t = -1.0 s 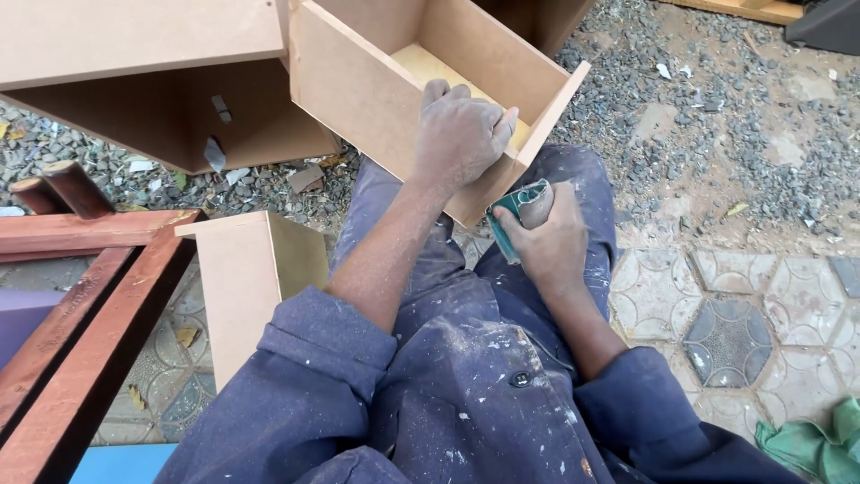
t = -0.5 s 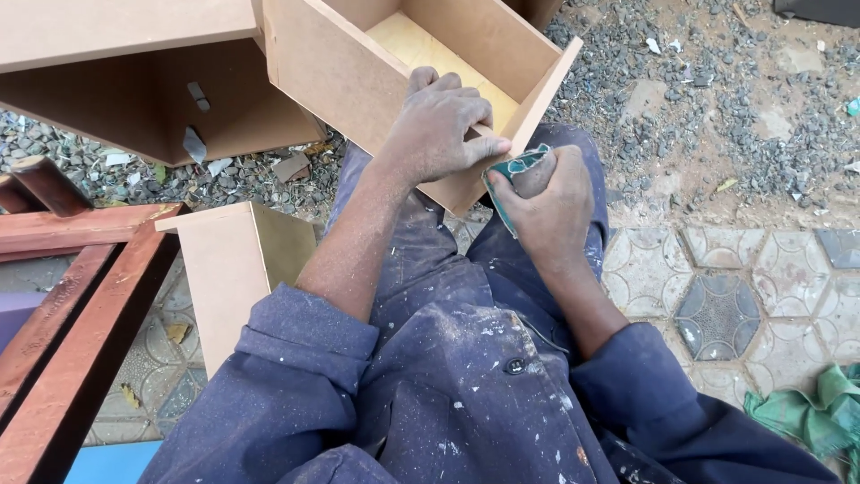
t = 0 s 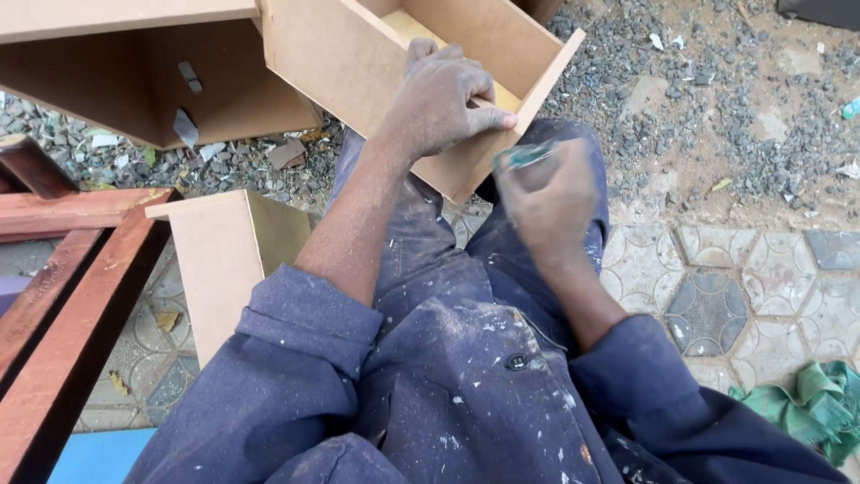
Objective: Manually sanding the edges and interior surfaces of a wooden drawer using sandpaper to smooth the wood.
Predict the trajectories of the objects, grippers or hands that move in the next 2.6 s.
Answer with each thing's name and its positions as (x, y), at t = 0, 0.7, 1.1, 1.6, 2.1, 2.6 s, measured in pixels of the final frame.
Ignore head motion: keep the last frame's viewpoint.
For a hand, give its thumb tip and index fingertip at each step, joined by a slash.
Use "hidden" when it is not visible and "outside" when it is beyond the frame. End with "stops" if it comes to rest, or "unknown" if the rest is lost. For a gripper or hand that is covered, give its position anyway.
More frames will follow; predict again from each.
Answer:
open wooden drawer with pale yellow bottom: (414, 70) (417, 65) (419, 71) (419, 80) (418, 87) (420, 89)
folded green sandpaper: (525, 165) (522, 153) (530, 158) (488, 189) (516, 179) (499, 184)
left hand: (517, 129)/(477, 124) (521, 128)/(478, 129) (520, 128)/(475, 135) (487, 109)/(460, 120) stops
right hand: (504, 172)/(540, 177) (497, 141)/(549, 143) (506, 143)/(557, 150) (463, 189)/(506, 187) (494, 163)/(534, 170) (480, 175)/(521, 185)

